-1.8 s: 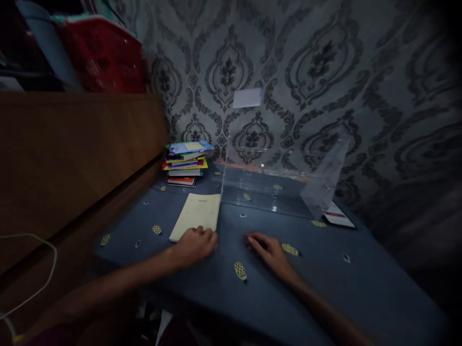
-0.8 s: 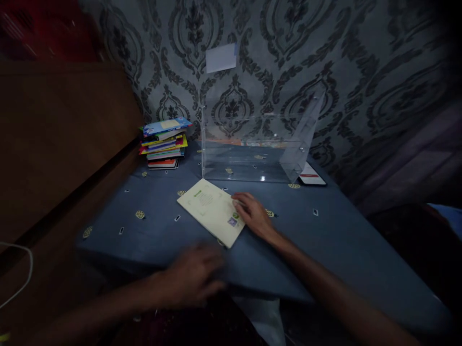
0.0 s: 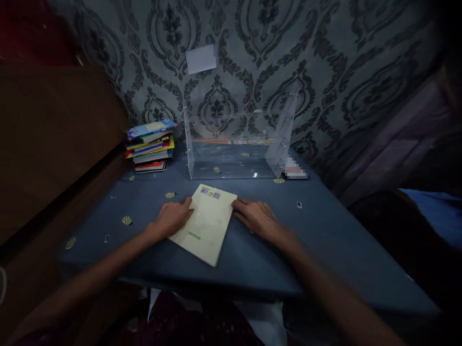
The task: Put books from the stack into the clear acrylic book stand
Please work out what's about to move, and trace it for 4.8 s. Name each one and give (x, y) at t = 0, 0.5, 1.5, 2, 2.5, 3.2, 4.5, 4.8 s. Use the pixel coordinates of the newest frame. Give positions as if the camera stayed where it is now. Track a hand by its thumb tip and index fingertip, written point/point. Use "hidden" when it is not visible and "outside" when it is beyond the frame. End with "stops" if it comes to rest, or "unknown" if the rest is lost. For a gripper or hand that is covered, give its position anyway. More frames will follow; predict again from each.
cream and green paperback book: (204, 222) (200, 223) (193, 216) (192, 220) (191, 221) (192, 220) (210, 219) (212, 219)
left hand: (192, 210)/(190, 204) (190, 210)/(189, 208) (212, 227)/(210, 217) (206, 197)/(210, 192) (208, 197)/(214, 193) (216, 210)/(231, 211) (196, 206)/(195, 203) (203, 195)/(206, 191)
right hand: (233, 215)/(229, 212) (228, 213)/(223, 210) (236, 204)/(227, 199) (233, 205)/(226, 206) (234, 206)/(226, 205) (235, 205)/(227, 202) (221, 195)/(212, 191) (224, 192)/(215, 188)

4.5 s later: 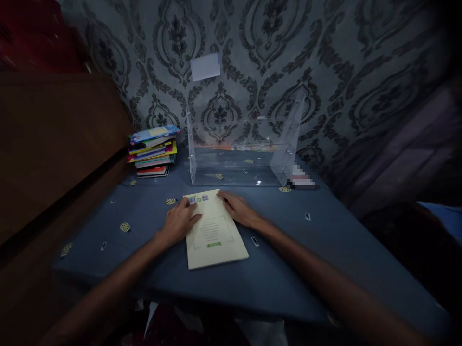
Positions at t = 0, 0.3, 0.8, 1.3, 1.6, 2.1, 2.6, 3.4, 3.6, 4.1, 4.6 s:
left hand: (198, 214)/(196, 210) (205, 202)/(208, 198) (215, 196)/(222, 193) (217, 203)/(228, 203) (220, 211)/(233, 210) (222, 222)/(236, 223) (228, 236)/(241, 237) (225, 269)/(243, 259) (223, 277)/(238, 263) (188, 286)/(206, 267) (182, 283)/(197, 269)
right hand: (224, 203)/(215, 198) (227, 200)/(218, 195) (231, 205)/(220, 200) (235, 209)/(222, 205) (239, 216)/(226, 212) (245, 229)/(231, 225) (253, 246)/(237, 242) (260, 270)/(238, 259) (258, 270)/(237, 260) (257, 270)/(237, 262) (212, 273)/(193, 261)

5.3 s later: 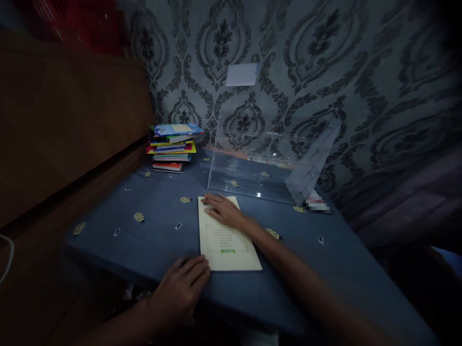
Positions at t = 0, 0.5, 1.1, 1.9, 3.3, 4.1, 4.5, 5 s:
cream and green paperback book: (226, 231) (227, 243) (225, 282) (237, 234) (222, 233) stops
left hand: (198, 282)/(212, 271) (202, 285)/(210, 269) (185, 298)/(211, 291) (227, 197)/(221, 197) (222, 207)/(233, 206) (238, 205)/(249, 205) (239, 207)/(249, 208) (241, 215)/(252, 221)
right hand: (206, 210)/(200, 203) (223, 216)/(221, 203) (231, 259)/(228, 229) (253, 233)/(256, 242) (245, 218)/(240, 208) (246, 217)/(250, 194) (250, 217)/(249, 194) (249, 213)/(242, 200)

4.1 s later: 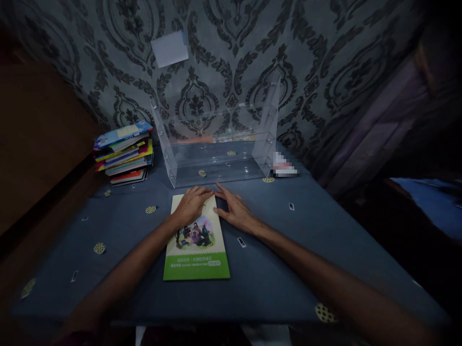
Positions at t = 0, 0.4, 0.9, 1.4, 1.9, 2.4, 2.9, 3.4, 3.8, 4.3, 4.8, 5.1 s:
left hand: (205, 199)/(217, 194) (206, 200)/(217, 198) (207, 210)/(221, 212) (212, 231)/(225, 232) (206, 265)/(229, 268) (206, 280)/(227, 283) (216, 280)/(218, 266) (217, 278)/(219, 268) stops
right hand: (214, 209)/(214, 182) (218, 208)/(212, 183) (217, 203)/(208, 191) (211, 212)/(208, 193) (209, 215)/(208, 194) (209, 233)/(206, 213) (223, 265)/(211, 238) (229, 271)/(218, 263) (228, 282)/(219, 267) stops

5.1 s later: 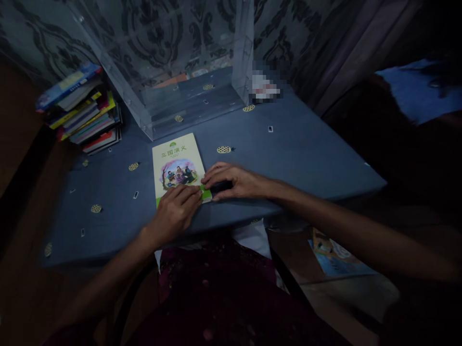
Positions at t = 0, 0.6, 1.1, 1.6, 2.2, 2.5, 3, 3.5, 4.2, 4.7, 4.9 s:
cream and green paperback book: (179, 171) (180, 171) (180, 171) (179, 171) (176, 175) (164, 164) stops
left hand: (201, 200)/(204, 194) (200, 201)/(205, 194) (199, 204)/(208, 198) (202, 209)/(209, 199) (195, 153)/(193, 154) (199, 156)/(193, 154) (198, 155)/(193, 154) (197, 152)/(193, 155) (195, 150)/(193, 156) (198, 155)/(199, 153) (198, 156)/(201, 151)
right hand: (211, 201)/(203, 192) (211, 201)/(203, 193) (219, 203)/(206, 202) (222, 203)/(210, 200) (206, 238)/(198, 227) (171, 244)/(166, 230) (213, 131)/(206, 134) (210, 137)/(200, 132) (210, 135)/(200, 132) (208, 139)/(198, 136) (208, 142)/(199, 140)

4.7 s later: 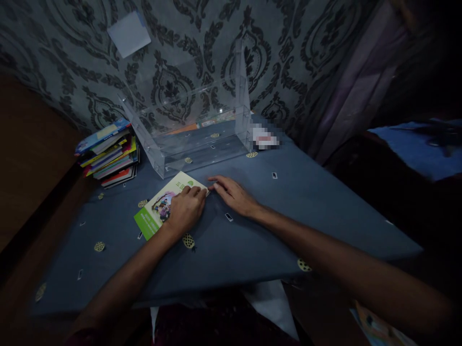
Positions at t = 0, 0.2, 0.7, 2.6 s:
cream and green paperback book: (170, 205) (170, 205) (170, 206) (223, 225)
left hand: (204, 197)/(205, 195) (204, 199)/(207, 193) (207, 201)/(208, 195) (188, 182)/(191, 187)

